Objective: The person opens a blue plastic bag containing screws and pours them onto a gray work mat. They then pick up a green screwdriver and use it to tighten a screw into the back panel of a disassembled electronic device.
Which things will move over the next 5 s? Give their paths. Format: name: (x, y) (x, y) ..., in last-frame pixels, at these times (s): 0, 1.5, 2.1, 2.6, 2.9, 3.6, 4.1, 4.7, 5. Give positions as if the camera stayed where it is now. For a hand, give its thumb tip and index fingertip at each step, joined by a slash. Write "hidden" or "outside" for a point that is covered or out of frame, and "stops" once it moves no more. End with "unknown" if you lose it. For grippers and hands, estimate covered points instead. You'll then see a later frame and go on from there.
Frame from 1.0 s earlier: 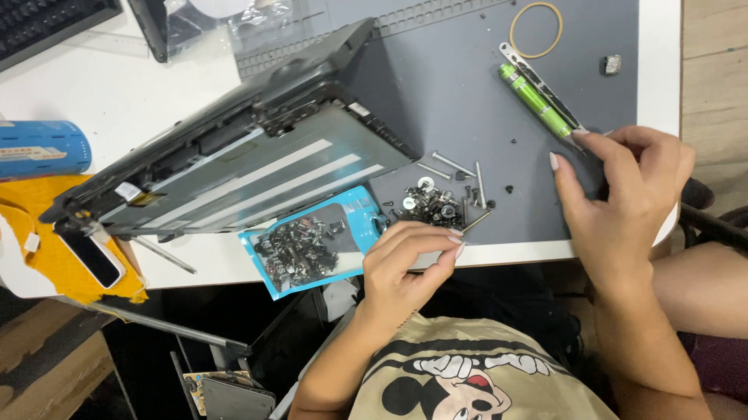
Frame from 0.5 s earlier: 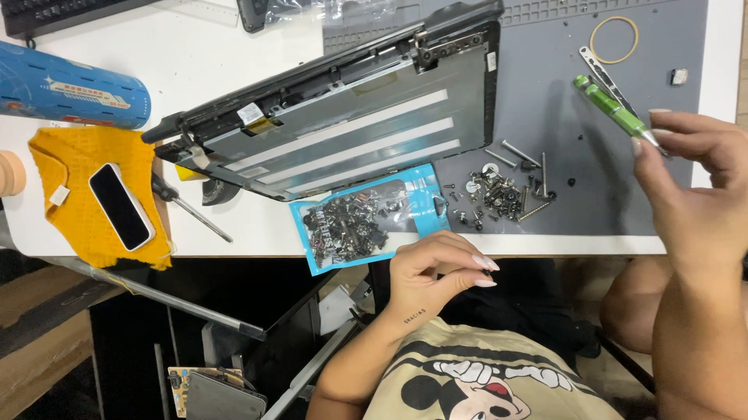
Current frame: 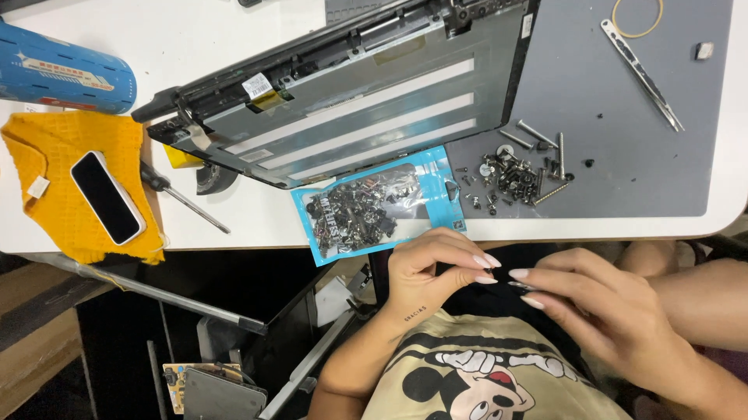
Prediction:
green screwdriver: (528, 288) (556, 263) (591, 190) (546, 197) (540, 227) (505, 330) (539, 329) (654, 266) (711, 150)
small black screw: hidden (503, 240) (548, 150) hidden hidden hidden (465, 279) (574, 195) (568, 64)
left hand: (489, 271)/(483, 268) (472, 236)/(467, 221) (443, 107)/(443, 96) (520, 213)/(532, 158) (506, 224)/(521, 209) (460, 259)/(469, 265) (473, 287)/(485, 271) (446, 193)/(445, 179) (454, 5)/outside
right hand: (538, 303)/(522, 275) (518, 264)/(515, 241) (555, 191)/(561, 157) (527, 210)/(566, 191) (518, 237)/(550, 224) (476, 324)/(468, 300) (509, 320)/(500, 306) (606, 253)/(637, 231) (633, 136)/(669, 88)

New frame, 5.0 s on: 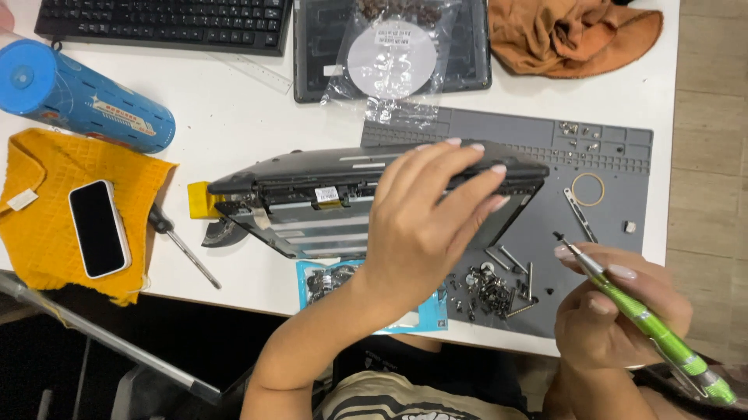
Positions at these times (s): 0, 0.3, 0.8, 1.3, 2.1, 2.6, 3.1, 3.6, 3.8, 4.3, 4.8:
green screwdriver: (649, 323) (599, 290) (588, 269) (584, 258) (581, 232) (587, 258) (553, 257) (559, 252) (562, 250) (558, 249) (613, 257)
small black screw: (557, 236) (530, 205) (524, 196) (520, 199) (526, 201) (530, 202) hidden hidden hidden hidden hidden
left hand: (498, 193)/(497, 176) (479, 180)/(503, 177) (478, 184)/(490, 179) (467, 185)/(479, 184) (449, 178)/(467, 189) (447, 192)/(468, 203) (457, 195)/(471, 196) (452, 201)/(474, 194) (453, 202)/(476, 195) (456, 203)/(472, 201) (475, 210)/(486, 205)
right hand: (600, 299)/(621, 271) (560, 266)/(569, 240) (553, 253)/(565, 233) (546, 244)/(572, 224) (560, 236)/(588, 218) (556, 258)/(596, 230) (525, 253)/(565, 235) (535, 254)/(571, 228) (534, 256)/(571, 223) (531, 252)/(572, 226) (558, 240)/(595, 223)

